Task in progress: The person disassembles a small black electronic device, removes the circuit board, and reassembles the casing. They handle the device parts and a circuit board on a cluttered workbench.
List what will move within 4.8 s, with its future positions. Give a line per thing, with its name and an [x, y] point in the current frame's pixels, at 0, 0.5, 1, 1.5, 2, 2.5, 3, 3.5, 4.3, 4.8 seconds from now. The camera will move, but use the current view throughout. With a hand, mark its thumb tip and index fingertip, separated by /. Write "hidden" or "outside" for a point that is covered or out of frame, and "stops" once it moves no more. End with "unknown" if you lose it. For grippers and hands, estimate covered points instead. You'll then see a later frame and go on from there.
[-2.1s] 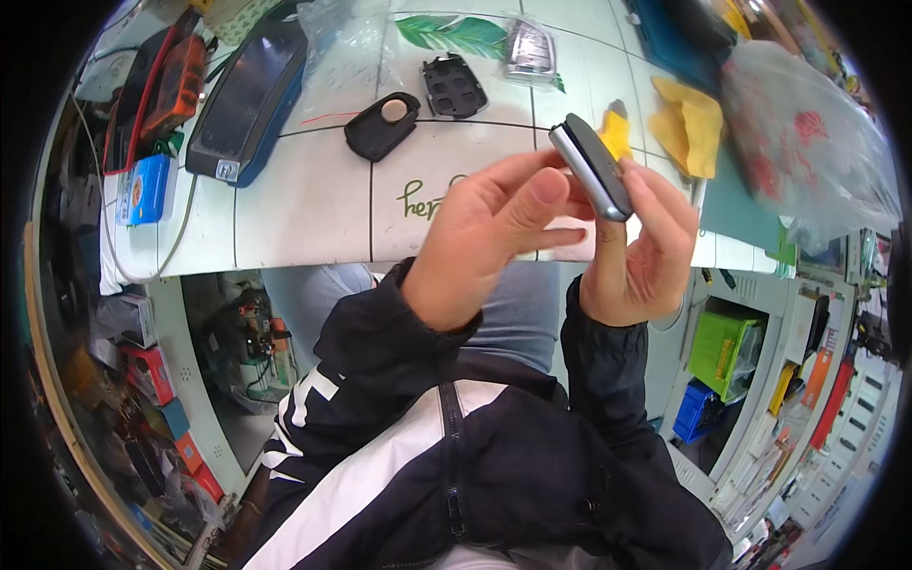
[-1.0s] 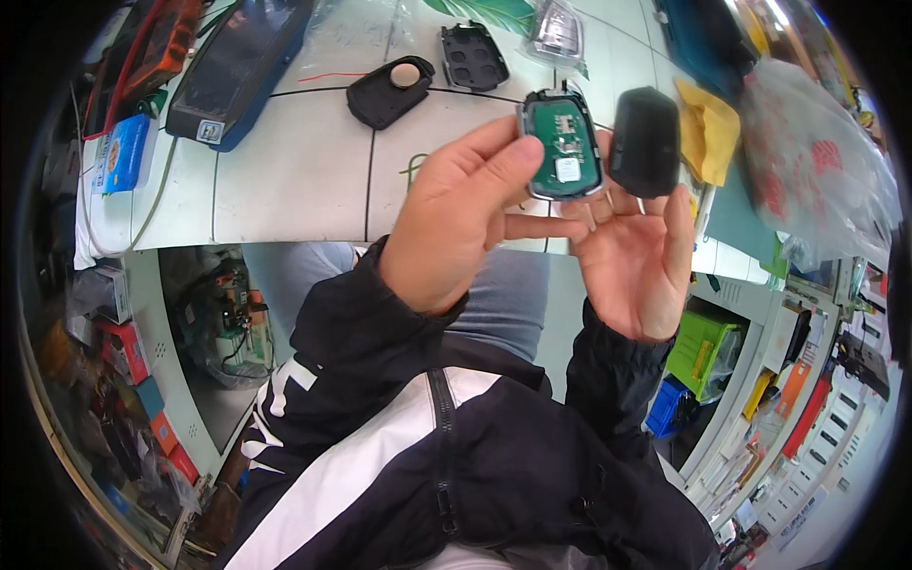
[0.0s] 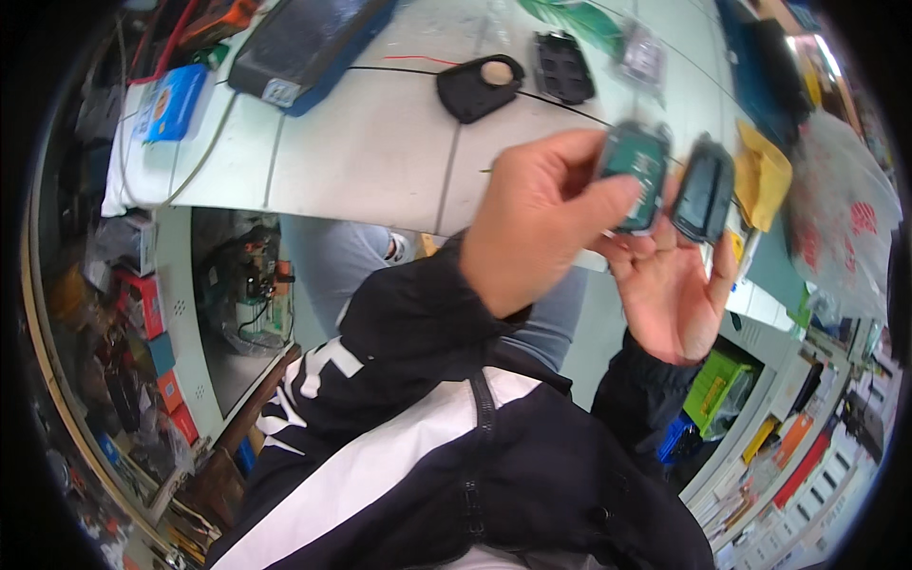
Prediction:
black key fob front shell with silver trim: [634, 177] [637, 190] [600, 180] [596, 171] [584, 167] stops
black key fob back cover with logo: [703, 191] [714, 198] [701, 196] [720, 207] [710, 203] [783, 205] [782, 223] [776, 229] stops
black key fob back cover with coin battery: [480, 87] [480, 87] [480, 87] [480, 87] [499, 71] [749, 141] [761, 182] [763, 193] [749, 191] [756, 196]
green circuit board: [636, 177] [641, 188] [600, 179] [596, 169] [583, 169] [583, 169] [583, 169] [583, 169] hidden hidden
left hand: [632, 184]/[647, 168] [647, 205]/[655, 173] [582, 216]/[598, 133] [561, 197]/[576, 139] [491, 92]/[476, 57] [744, 133]/[753, 153] [729, 156]/[759, 183] [727, 164]/[761, 197] [715, 166]/[749, 187] [725, 171]/[751, 201]
right hand: [733, 241]/[680, 175] [739, 244]/[694, 179] [729, 242]/[693, 181] [743, 252]/[708, 184] [739, 256]/[699, 181] [787, 258]/[780, 204] [787, 267]/[781, 238] [779, 269]/[780, 246] [777, 271]/[775, 247] [776, 269]/[772, 245]

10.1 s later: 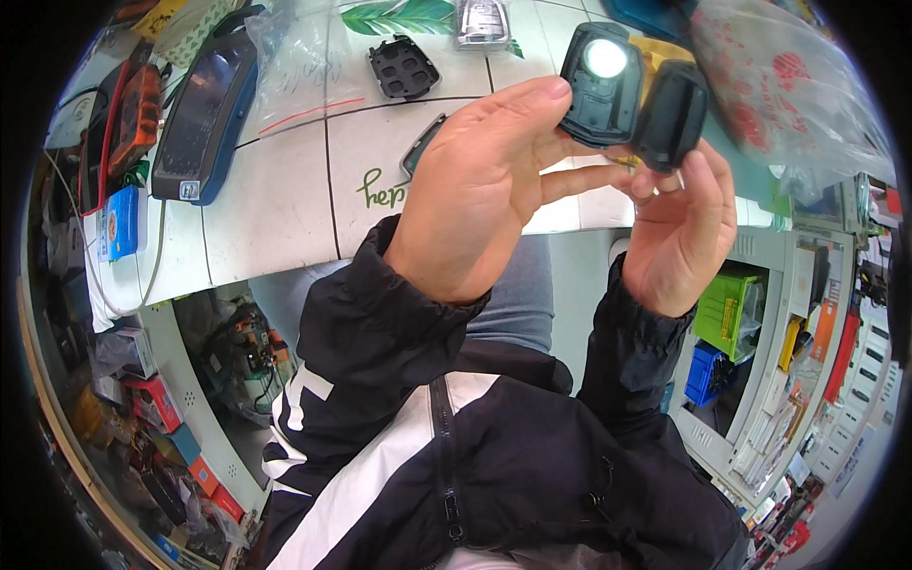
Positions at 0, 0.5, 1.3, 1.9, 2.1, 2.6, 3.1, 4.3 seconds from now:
black key fob front shell with silver trim: [420, 148] [420, 148] [420, 148] [456, 156] [450, 155] [436, 165] [438, 160] [467, 147]
black key fob back cover with logo: [668, 115] [643, 131] [576, 130] [550, 150] [551, 149] [475, 152] [482, 157] [647, 89]
black key fob back cover with coin battery: [600, 84] [297, 129] stops
green circuit board: hidden [454, 153] [454, 153] [480, 155] [478, 153] hidden hidden [480, 153]
left hand: [538, 76]/[614, 90] [267, 123]/[281, 102] [467, 242]/[464, 159] [446, 183]/[466, 87] [444, 181]/[464, 85] [443, 180]/[461, 99] [448, 187]/[456, 121] [435, 177]/[459, 93]
right hand: [698, 160]/[688, 133] [673, 168]/[661, 145] [604, 153]/[605, 140] [568, 187]/[577, 161] [564, 193]/[576, 161] [517, 190]/[501, 140] [520, 196]/[506, 146] [676, 123]/[602, 78]

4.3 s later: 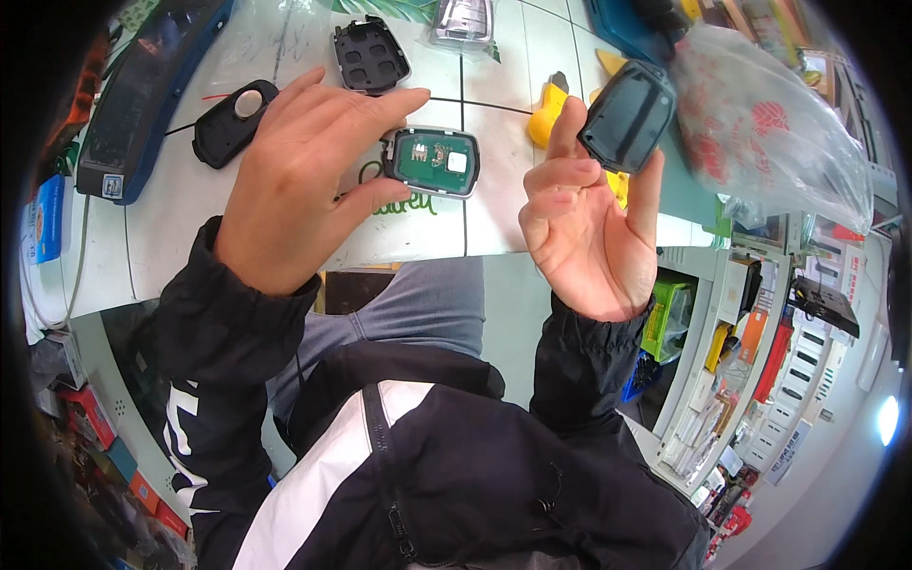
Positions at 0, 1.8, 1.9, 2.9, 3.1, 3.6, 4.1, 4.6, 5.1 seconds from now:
black key fob front shell with silver trim: [432, 161] [447, 155] [447, 156] [516, 250] [514, 254] [507, 243] [511, 287] [455, 205] [471, 195]
black key fob back cover with logo: [627, 117] [441, 169] [442, 170] [508, 285] [508, 292] [506, 281] [510, 327] [470, 254] [468, 244]
left hand: [382, 183]/[425, 94] [417, 184]/[435, 117] [414, 186]/[432, 120] [509, 289]/[509, 237] [510, 290]/[510, 242] [513, 294]/[503, 220] [508, 319]/[516, 259] [388, 257]/[438, 193] [433, 248]/[423, 154]
right hand: [647, 153]/[584, 99] [463, 200]/[478, 156] [462, 197]/[480, 152] [577, 271]/[534, 206] [576, 257]/[536, 199] [570, 263]/[527, 185] [568, 337]/[497, 217] [480, 280]/[485, 159] [467, 273]/[483, 198]

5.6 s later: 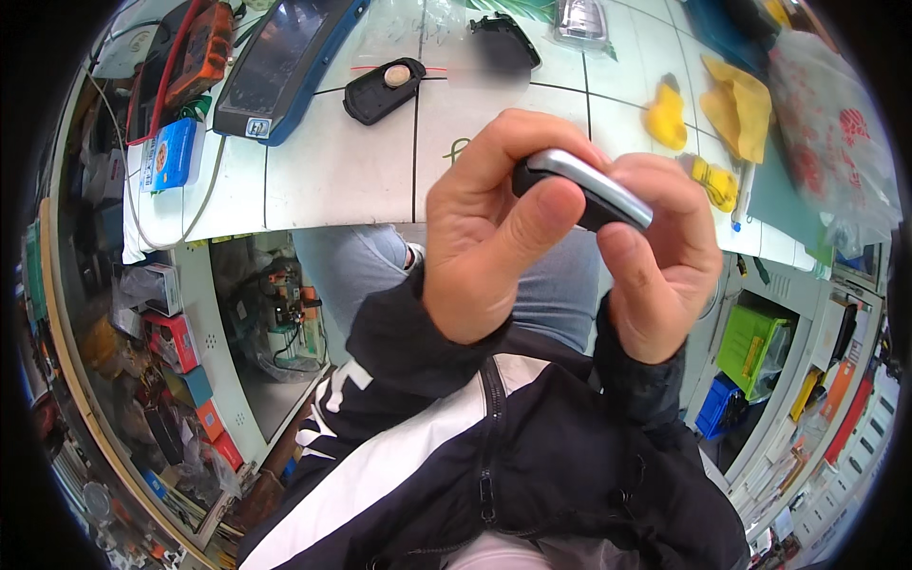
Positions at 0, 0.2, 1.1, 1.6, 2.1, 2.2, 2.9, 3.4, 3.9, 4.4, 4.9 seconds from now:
black key fob front shell with silver trim: [589, 182] [594, 186] [599, 190] [601, 156] [604, 152] [601, 150] [604, 149] [605, 153] [629, 165] [652, 178] [626, 183]
black key fob back cover with logo: [580, 201] [585, 207] [581, 167] [515, 116] [467, 112] stops
black key fob front shell with silver trim: [504, 44] [504, 44] [504, 44] [504, 44] [504, 44] [504, 44] [529, 6] [616, 21] [646, 70] [608, 75] [580, 113]
green circuit board: hidden hidden hidden [600, 155] [602, 152] [599, 150] [603, 149] [605, 151] [628, 164] [651, 177] [625, 182]
left hand: [584, 206]/[589, 153] [579, 199]/[587, 151] [578, 223]/[561, 126] [526, 151]/[503, 111] [479, 85]/[446, 69] [492, 79]/[471, 50] [508, 27]/[496, 15] [508, 18]/[566, 15] [560, 64]/[596, 61] [566, 119]/[575, 100] [609, 221]/[603, 137]
right hand: [592, 236]/[617, 179] [610, 226]/[627, 177] [609, 184]/[606, 124] [608, 175]/[612, 117] [620, 156]/[623, 107] [620, 153]/[622, 104] [622, 151]/[624, 105] [619, 150]/[625, 106] [621, 150]/[626, 110] [672, 178]/[680, 130] [652, 188]/[668, 136]

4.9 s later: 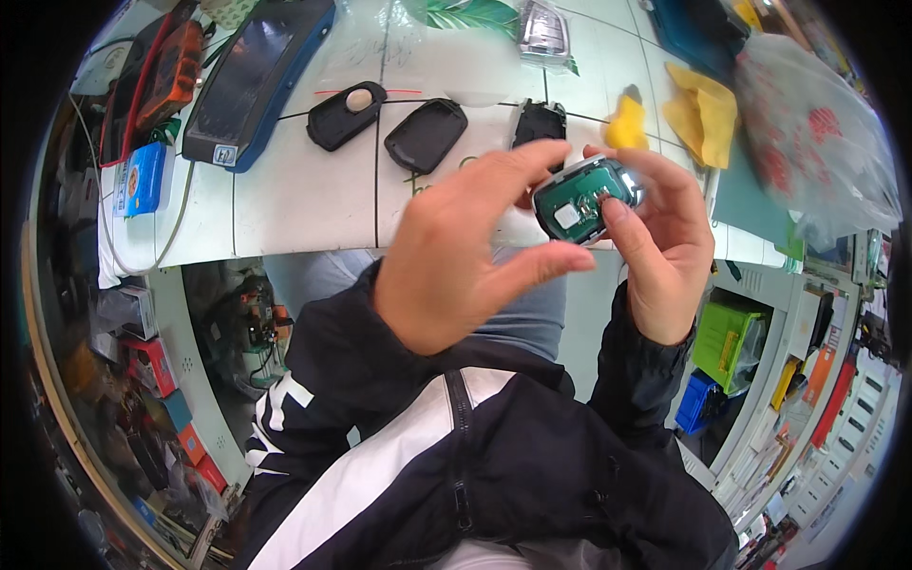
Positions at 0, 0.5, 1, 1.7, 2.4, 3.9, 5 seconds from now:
black key fob front shell with silver trim: [586, 199] [571, 193] [547, 165] [499, 201] [531, 221] [450, 92] [451, 51]
translucent silicone button membrane: hidden hidden [540, 163] [494, 203] hidden [701, 210] [662, 213]
left hand: [567, 240]/[560, 156] [515, 179]/[564, 179] [490, 165]/[541, 180] [408, 201]/[501, 193] [489, 237]/[542, 220] [401, 97]/[462, 82] [558, 180]/[533, 95]
right hand: [612, 203]/[629, 149] [589, 197]/[599, 159] [608, 193]/[633, 179] [620, 171]/[626, 156] [544, 218]/[551, 197] [718, 200]/[717, 185] [675, 204]/[689, 199]

